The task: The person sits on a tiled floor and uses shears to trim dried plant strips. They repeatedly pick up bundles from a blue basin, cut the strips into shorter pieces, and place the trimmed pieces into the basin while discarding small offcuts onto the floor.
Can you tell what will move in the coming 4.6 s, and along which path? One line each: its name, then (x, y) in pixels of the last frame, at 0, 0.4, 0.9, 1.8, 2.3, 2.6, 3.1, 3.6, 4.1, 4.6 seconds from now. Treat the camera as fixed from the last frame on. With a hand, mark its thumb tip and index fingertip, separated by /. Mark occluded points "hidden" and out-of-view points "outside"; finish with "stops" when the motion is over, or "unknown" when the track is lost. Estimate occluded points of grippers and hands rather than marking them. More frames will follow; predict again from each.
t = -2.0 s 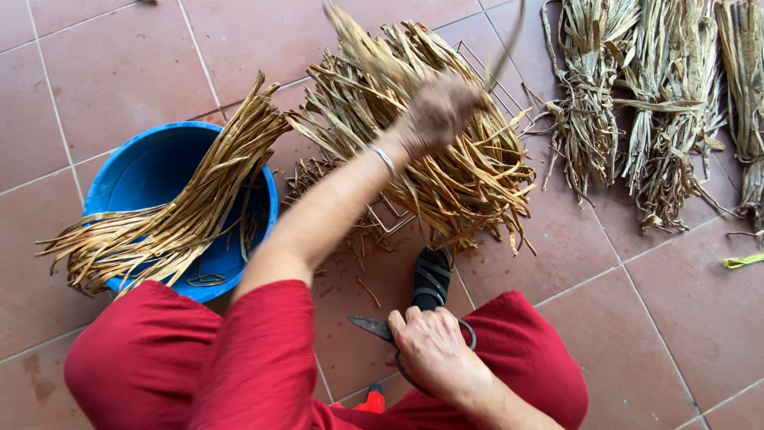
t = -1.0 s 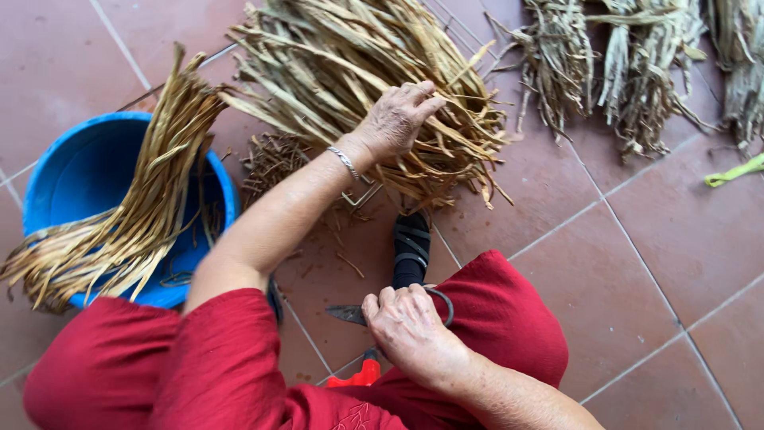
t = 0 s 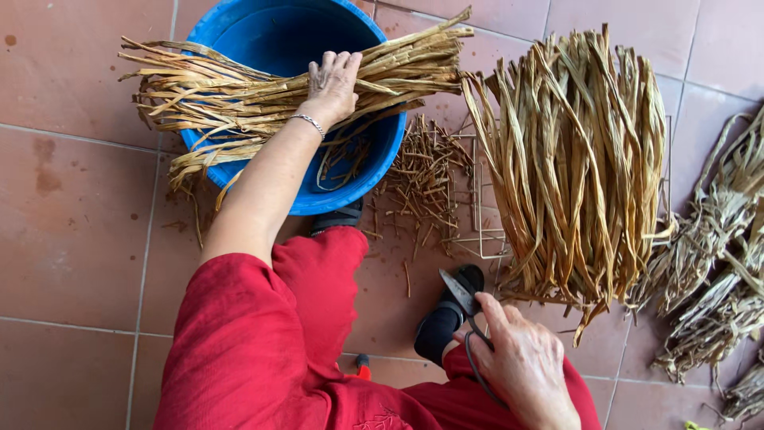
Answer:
black metal shears: (470, 313) (465, 315) (459, 317) (483, 180) (512, 178) (538, 193) (565, 212) (613, 243) (608, 249) (560, 255)
few long dried plant strips: hidden (327, 83) (323, 56) (367, 145) (368, 178) (382, 185) (395, 179) (428, 222) (437, 242) (463, 246)
left hand: (357, 96)/(361, 53) (359, 87)/(352, 68) (361, 59)/(351, 41) (373, 170)/(397, 143) (374, 199)/(373, 197) (381, 203)/(370, 213) (399, 209)/(392, 200) (423, 229)/(406, 244) (417, 259)/(433, 228) (495, 265)/(514, 234)
right hand: (465, 335)/(482, 291) (458, 340)/(474, 291) (445, 341)/(464, 290) (482, 175)/(456, 162) (482, 168)/(487, 158) (510, 173)/(520, 168) (538, 191)/(548, 189) (576, 223)/(592, 214) (561, 228)/(579, 214) (514, 247)/(531, 225)

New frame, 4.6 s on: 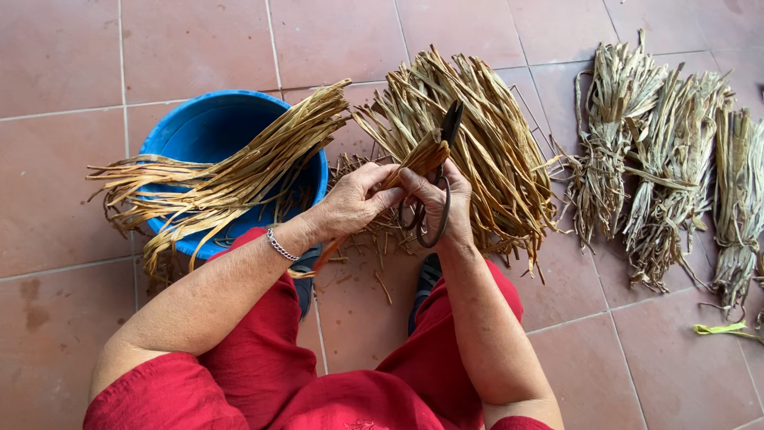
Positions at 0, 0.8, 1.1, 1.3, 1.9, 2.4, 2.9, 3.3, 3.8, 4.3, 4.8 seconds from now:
black metal shears: (438, 167) (425, 193) (422, 187) (421, 192) (423, 186) (421, 182) (415, 189) (417, 187) (412, 189) (426, 176) (465, 165)
few long dried plant strips: (376, 191) (368, 167) (369, 166) (369, 167) (372, 170) (366, 171) (374, 175) (377, 173) (374, 181) (383, 190) (381, 164)
left hand: (402, 193)/(409, 172) (394, 154)/(394, 158) (394, 161)/(392, 163) (395, 162)/(394, 166) (394, 172)/(392, 173) (378, 150)/(377, 150) (384, 163)/(380, 168) (386, 161)/(388, 166) (380, 167)/(377, 174) (393, 175)/(390, 167) (362, 159)/(378, 186)
right hand: (405, 173)/(413, 158) (420, 181)/(407, 180) (416, 181)/(403, 187) (418, 185)/(403, 195) (425, 179)/(405, 195) (417, 178)/(404, 180) (407, 181)/(405, 188) (412, 180)/(401, 194) (409, 180)/(403, 195) (402, 176)/(402, 175) (440, 161)/(435, 157)

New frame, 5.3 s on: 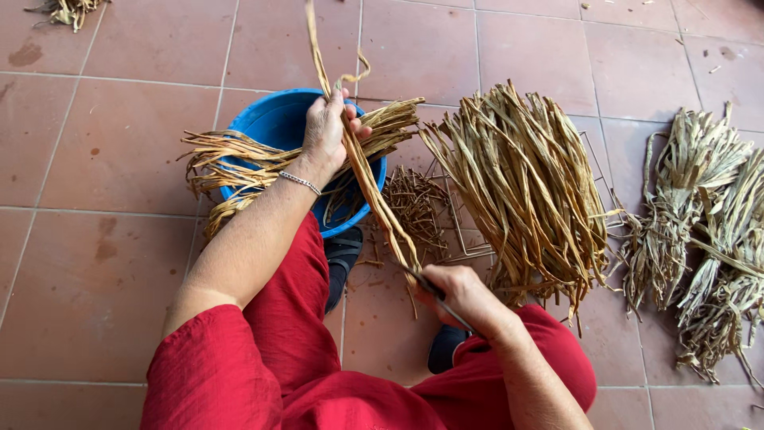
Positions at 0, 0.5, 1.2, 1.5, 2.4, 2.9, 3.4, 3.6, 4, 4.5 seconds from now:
black metal shears: (436, 295) (418, 340) (462, 270) (473, 228) (435, 255) (453, 247) (418, 298) (409, 310) (409, 319) (420, 357)
few long dried plant strips: (364, 179) (360, 195) (362, 176) (369, 206) (370, 189) (371, 198) (391, 161) (473, 150) (583, 136) (546, 211)
left hand: (335, 89)/(347, 94) (324, 73)/(335, 78) (416, 150)/(424, 144) (433, 192)/(443, 184) (414, 159)/(420, 158) (419, 174)/(425, 175) (416, 97)/(419, 109) unknown
right hand: (418, 290)/(428, 288) (418, 347)/(424, 338) (441, 264)/(449, 238) (475, 224)/(456, 215) (459, 236)/(411, 240) (478, 229)/(430, 241) (401, 289)/(421, 300) (390, 311)/(417, 309) (391, 327)/(417, 321) (417, 344)/(426, 345)

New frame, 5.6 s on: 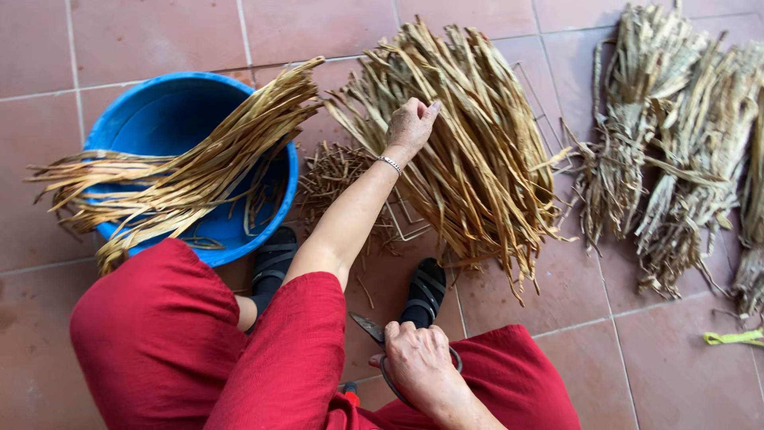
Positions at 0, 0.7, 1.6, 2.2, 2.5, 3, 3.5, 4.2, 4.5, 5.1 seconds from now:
black metal shears: (392, 343) (385, 334) (351, 259) (378, 188) (375, 199) (391, 203) (415, 209) (376, 204) (377, 199) (380, 180)
thick handful of dried plant strips: hidden (249, 128) (173, 79) (235, 160) (251, 172) (248, 175) (266, 179) (287, 189) (283, 189) (282, 174)
left hand: (444, 96)/(428, 109) (271, 115)/(264, 103) (192, 53)/(183, 57) (262, 149)/(268, 152) (282, 170)/(286, 167) (279, 171)/(284, 168) (282, 163)/(303, 162) (304, 191)/(319, 168) (302, 188)/(315, 190) (301, 166)/(305, 159)
right hand: (373, 360)/(398, 342) (375, 357)/(393, 328) (339, 277)/(364, 256) (384, 192)/(359, 183) (372, 199)/(359, 185) (391, 199)/(370, 196) (401, 184)/(395, 176) (370, 200)/(354, 181) (368, 195)/(361, 176) (371, 180)/(365, 164)

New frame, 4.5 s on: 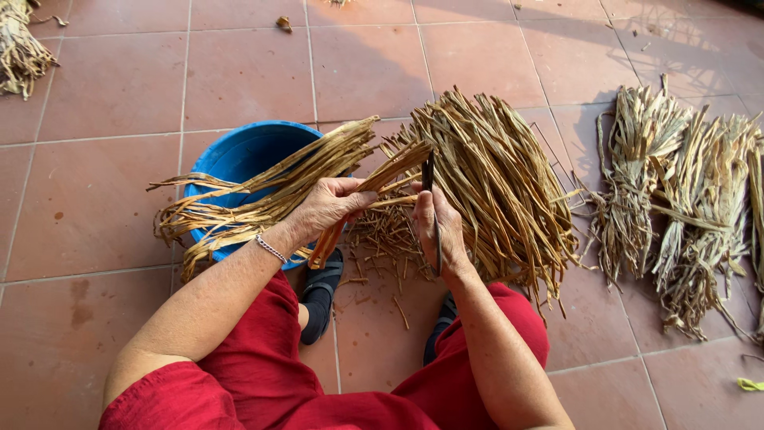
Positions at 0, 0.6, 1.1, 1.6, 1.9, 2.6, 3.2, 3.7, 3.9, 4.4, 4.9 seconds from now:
black metal shears: (430, 203) (431, 190) (425, 201) (426, 204) (424, 204) (431, 203) (435, 201) (433, 204) (434, 206) (432, 212) (417, 216)
thick handful of dried plant strips: (356, 195) (355, 185) (347, 189) (353, 196) (354, 196) (350, 203) (344, 205) (344, 208) (345, 205) (346, 206) (353, 217)
left hand: (372, 193)/(378, 199) (372, 178)/(372, 176) (371, 175)/(373, 177) (376, 185)/(377, 191) (376, 188)/(377, 194) (374, 196)/(370, 199) (372, 197)/(376, 193) (372, 203)/(371, 207) (373, 202)/(372, 206) (367, 181)/(371, 192) (379, 198)/(382, 174)
right hand: (426, 195)/(416, 188) (428, 185)/(418, 182) (427, 192)/(408, 186) (423, 198)/(410, 196) (424, 200)/(409, 198) (434, 197)/(413, 201) (427, 198)/(427, 186) (431, 202)/(420, 194) (432, 204)/(426, 211) (435, 213)/(412, 204) (411, 211)/(409, 208)

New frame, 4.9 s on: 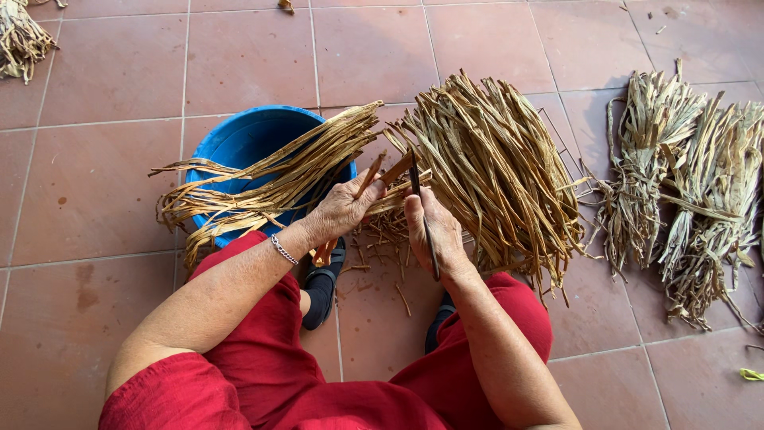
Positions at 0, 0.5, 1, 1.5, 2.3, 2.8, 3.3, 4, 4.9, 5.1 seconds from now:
black metal shears: (419, 203) (420, 202) (422, 197) (460, 192) (449, 188) (435, 236) (413, 345) (436, 283) (438, 229) (471, 220)
thick handful of dried plant strips: (355, 203) (358, 202) (361, 202) (349, 189) (394, 206) (377, 257) (356, 232) (375, 190) (390, 186) (374, 183)
left hand: (381, 184)/(384, 160) (383, 185)/(386, 196) (388, 193)/(392, 192) (383, 203)/(379, 156) (399, 224)/(391, 182) (343, 231)/(380, 232) (340, 187)/(347, 187) (398, 178)/(396, 171) (410, 198)/(409, 178) (400, 184)/(407, 175)
right hand: (413, 197)/(411, 195) (414, 195)/(407, 200) (427, 191)/(408, 199) (452, 172)/(437, 175) (425, 180)/(425, 191) (414, 256)/(410, 249) (415, 342)/(413, 334) (418, 301)/(427, 279) (422, 232)/(430, 217) (466, 219)/(448, 212)

